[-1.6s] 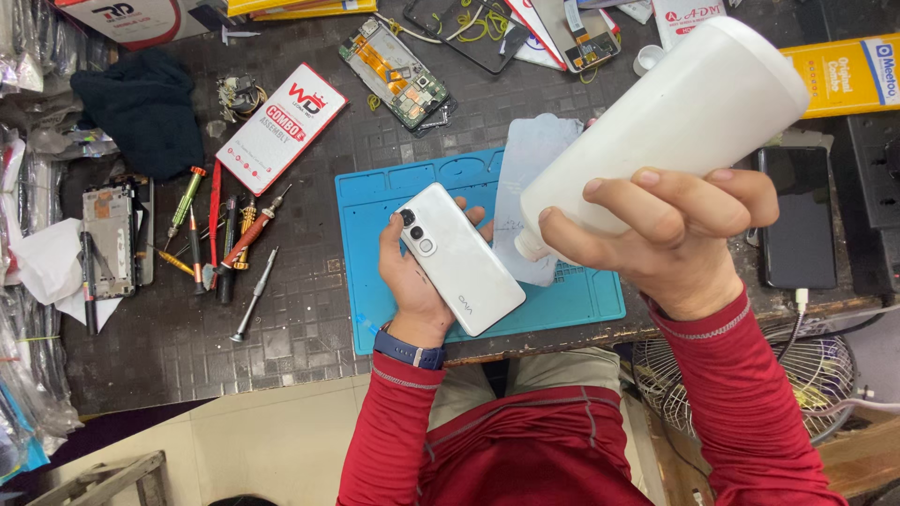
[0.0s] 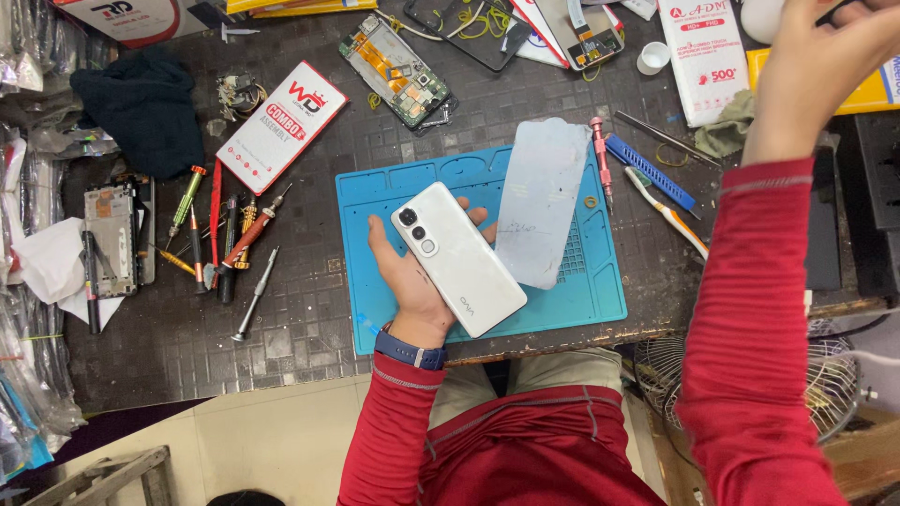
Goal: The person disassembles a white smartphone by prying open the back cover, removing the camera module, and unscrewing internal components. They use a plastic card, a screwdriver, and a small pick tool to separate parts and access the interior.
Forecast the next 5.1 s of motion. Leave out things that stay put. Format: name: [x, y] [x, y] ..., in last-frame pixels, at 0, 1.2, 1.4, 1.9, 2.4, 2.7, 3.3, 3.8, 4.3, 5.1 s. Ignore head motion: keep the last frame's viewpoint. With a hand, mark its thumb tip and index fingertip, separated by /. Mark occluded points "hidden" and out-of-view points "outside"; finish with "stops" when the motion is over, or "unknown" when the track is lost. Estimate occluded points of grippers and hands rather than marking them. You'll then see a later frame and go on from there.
thin pale blue plastic card: [540, 202] [567, 199] [568, 198] [560, 234] [577, 242] [582, 246] [597, 243] [601, 215] [608, 226] [580, 292]
left hand: [372, 221]/[461, 201] [398, 212]/[478, 205] [396, 213]/[478, 206] [367, 223]/[438, 195] [358, 245]/[419, 199] [355, 256]/[412, 206] [359, 271]/[407, 217] [366, 275]/[417, 218] [390, 260]/[442, 222] [495, 266]/[433, 204]
right hand: [770, 27]/[810, 18] [524, 263]/[520, 258] [524, 267]/[519, 262] [517, 295]/[514, 298] [514, 299]/[512, 297] [514, 298]/[513, 293] [522, 289]/[519, 283] [529, 270]/[537, 264] [530, 276]/[544, 262] [548, 294]/[552, 284]

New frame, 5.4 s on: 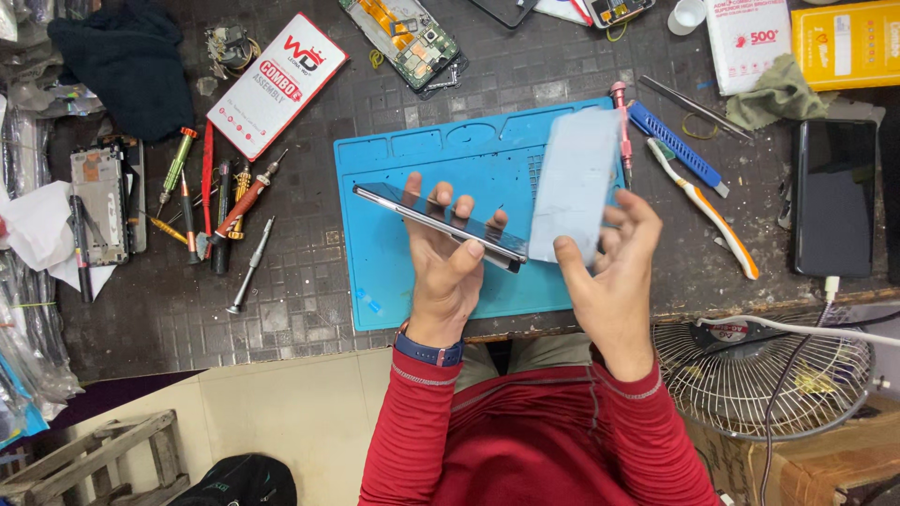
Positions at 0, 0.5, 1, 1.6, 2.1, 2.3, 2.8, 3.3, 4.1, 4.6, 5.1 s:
thin pale blue plastic card: [575, 186] [562, 198] stops
left hand: [479, 246]/[419, 175] [476, 231]/[413, 182] [470, 231]/[414, 184] [470, 232]/[414, 190] [478, 230]/[408, 191] [482, 228]/[408, 191] [483, 229]/[411, 191] [482, 224]/[411, 192] [477, 221]/[407, 193] stops
right hand: [566, 241]/[620, 206] [513, 267]/[529, 242] [509, 259]/[524, 246] [509, 260]/[519, 256] [505, 254]/[517, 244] [511, 253]/[521, 243] [511, 251]/[519, 244] stops

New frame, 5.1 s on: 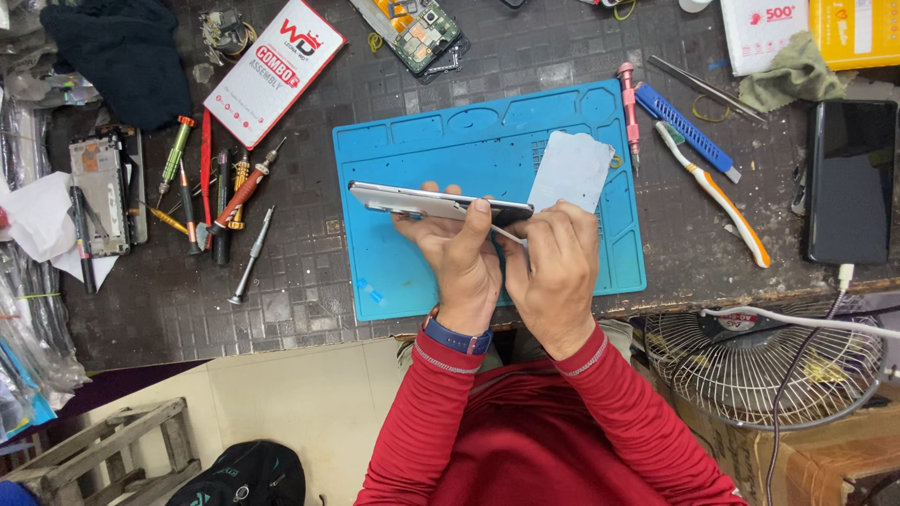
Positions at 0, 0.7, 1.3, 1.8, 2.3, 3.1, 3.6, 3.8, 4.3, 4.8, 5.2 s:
white smartphone: [440, 205] [440, 200] [444, 200] [447, 199] [528, 252] [501, 248] [499, 249] [488, 248] [469, 265] [474, 260] [479, 285]
thin pale blue plastic card: [570, 177] [570, 177] [570, 177] [570, 177] [570, 177] [570, 177] [570, 177] [570, 177] [551, 250] hidden hidden
left hand: [484, 208]/[408, 185] [487, 194]/[411, 178] [492, 192]/[415, 183] [480, 204]/[421, 172] [427, 214]/[509, 235] [474, 192]/[540, 220] [471, 187]/[542, 209] [446, 188]/[532, 192] [420, 203]/[511, 199] [432, 195]/[516, 194] [471, 204]/[538, 235]
right hand: [511, 237]/[517, 230] [513, 232]/[517, 218] [507, 232]/[518, 222] [519, 224]/[535, 220] [590, 198]/[590, 196] [542, 219]/[552, 198] [538, 215]/[548, 203] [588, 161]/[616, 139] [551, 225]/[616, 167] [650, 128]/[860, 29] [553, 262]/[498, 240]

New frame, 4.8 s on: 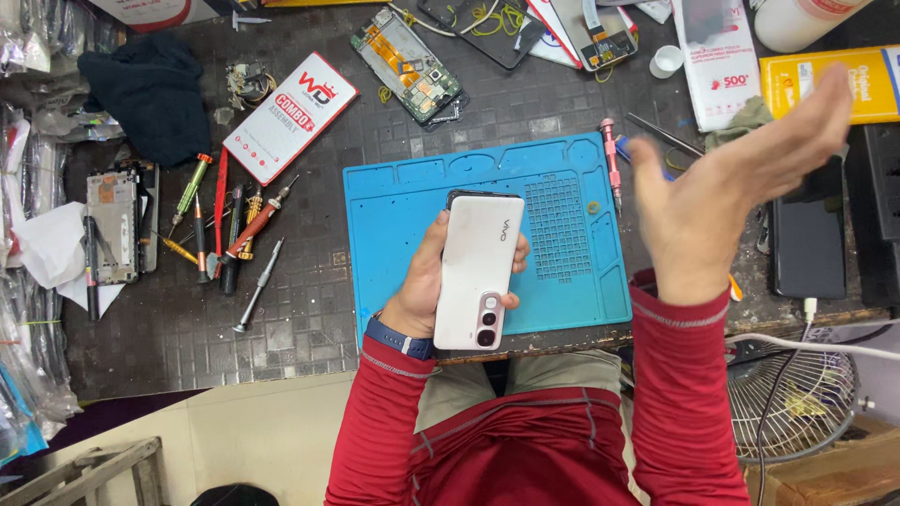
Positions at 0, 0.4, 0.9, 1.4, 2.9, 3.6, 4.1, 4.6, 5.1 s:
white smartphone: [478, 270] [484, 290] [495, 300] [506, 265] [482, 236] [484, 245] [479, 237] [485, 236] [486, 238]
left hand: [443, 211]/[515, 213] [476, 221]/[535, 248] [500, 234]/[551, 273] [407, 207]/[526, 215] [493, 274]/[516, 204] [493, 288]/[507, 209] [497, 280]/[472, 187] [503, 281]/[505, 200] [507, 278]/[496, 196]
right hand: [627, 158]/[776, 84] [550, 268]/[504, 245] [542, 285]/[542, 235] [571, 244]/[573, 242] [541, 285]/[529, 269] [542, 280]/[540, 273] [527, 281]/[525, 263] [522, 280]/[508, 257] [531, 271]/[516, 257]

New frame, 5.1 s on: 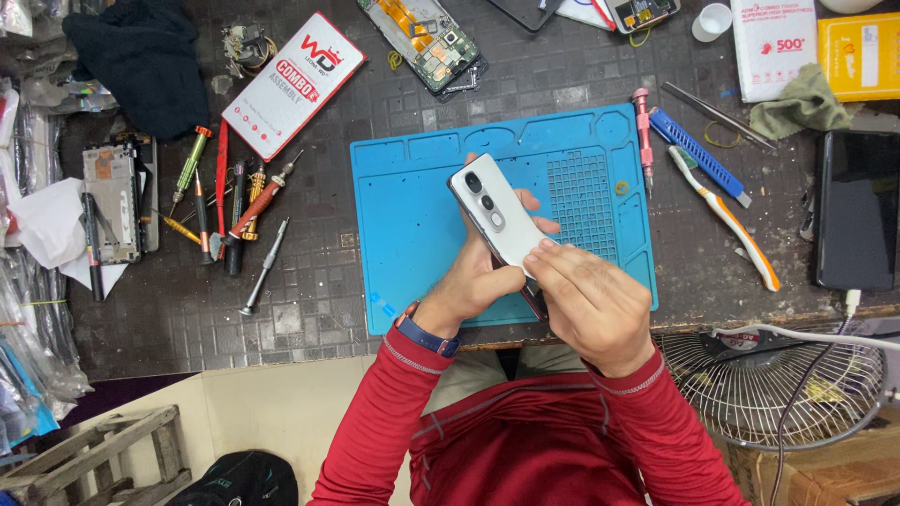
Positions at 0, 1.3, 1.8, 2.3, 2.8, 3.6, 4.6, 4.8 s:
white smartphone: [501, 228] [504, 232] [508, 230] [508, 230] [498, 229] [480, 222] stops
left hand: [522, 270]/[513, 179] [523, 255]/[483, 166] [526, 253]/[528, 207] [515, 226]/[534, 208] [522, 242]/[489, 168] [527, 231]/[467, 160] [537, 249]/[469, 166] [540, 247]/[471, 165]
right hand: [550, 267]/[534, 252] [545, 257]/[545, 239] [543, 249]/[551, 241] [547, 249]/[554, 240] [540, 267]/[556, 235] [498, 243]/[501, 224] [494, 238]/[501, 201] [503, 238]/[506, 209]

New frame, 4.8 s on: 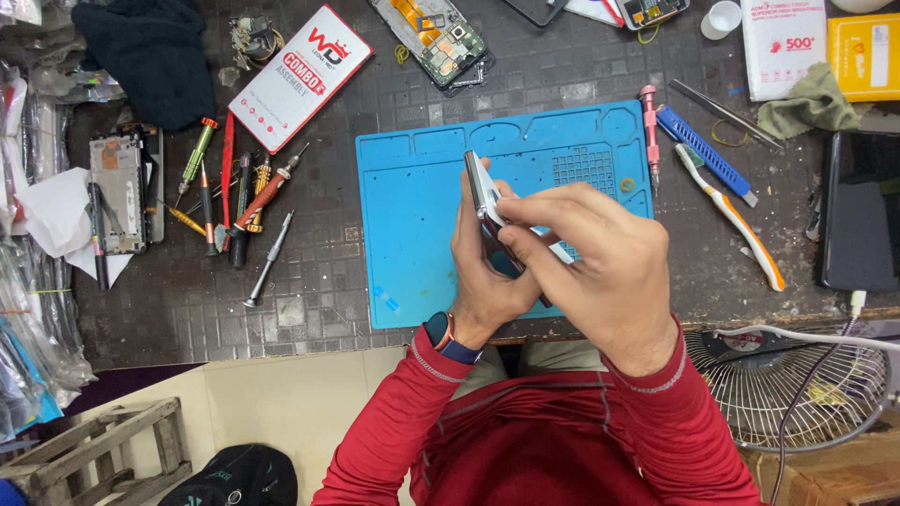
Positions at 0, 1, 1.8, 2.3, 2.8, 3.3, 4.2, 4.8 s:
white smartphone: [491, 219] [499, 222] [476, 216] [473, 219] [481, 221] [474, 218] [477, 201] [480, 202]
left hand: [547, 243]/[478, 158] [554, 247]/[478, 167] [531, 228]/[468, 163] [515, 229]/[461, 175] [526, 231]/[466, 176] [520, 234]/[460, 171] [506, 221]/[484, 173] [501, 225]/[496, 187]
right hand: [510, 233]/[513, 204] [531, 218]/[542, 207] [493, 212]/[505, 202] [497, 213]/[510, 214] [515, 209]/[526, 215] [492, 220]/[511, 192] [530, 166]/[521, 161] [506, 191]/[501, 166]

